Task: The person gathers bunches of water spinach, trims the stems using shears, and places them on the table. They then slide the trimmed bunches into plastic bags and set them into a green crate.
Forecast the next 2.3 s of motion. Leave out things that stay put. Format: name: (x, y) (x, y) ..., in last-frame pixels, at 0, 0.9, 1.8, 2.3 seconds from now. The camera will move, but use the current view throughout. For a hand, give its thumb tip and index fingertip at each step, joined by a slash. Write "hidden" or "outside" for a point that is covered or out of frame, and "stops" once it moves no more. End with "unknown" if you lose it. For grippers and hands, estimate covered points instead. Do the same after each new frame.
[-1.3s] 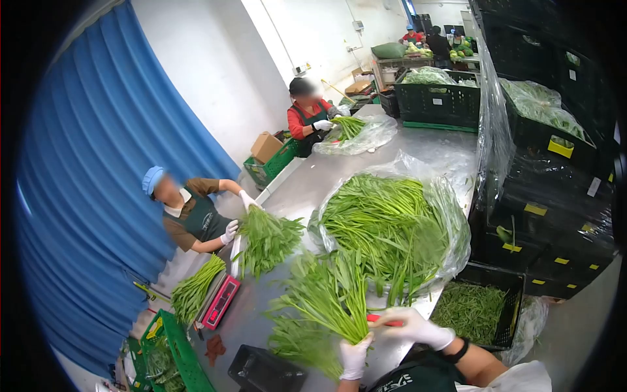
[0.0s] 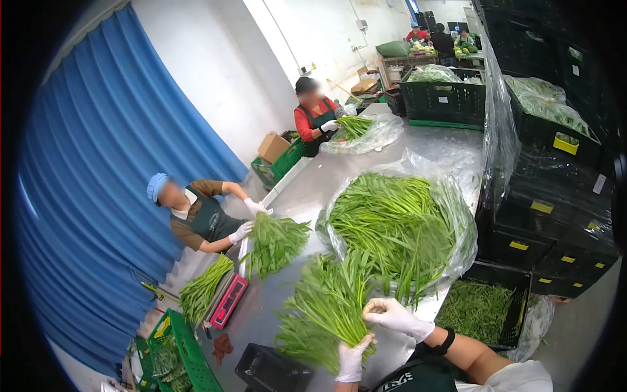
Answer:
right hand: (363, 319)/(364, 319) (372, 323)/(377, 320) (371, 331)/(368, 326) (435, 271)/(437, 269)

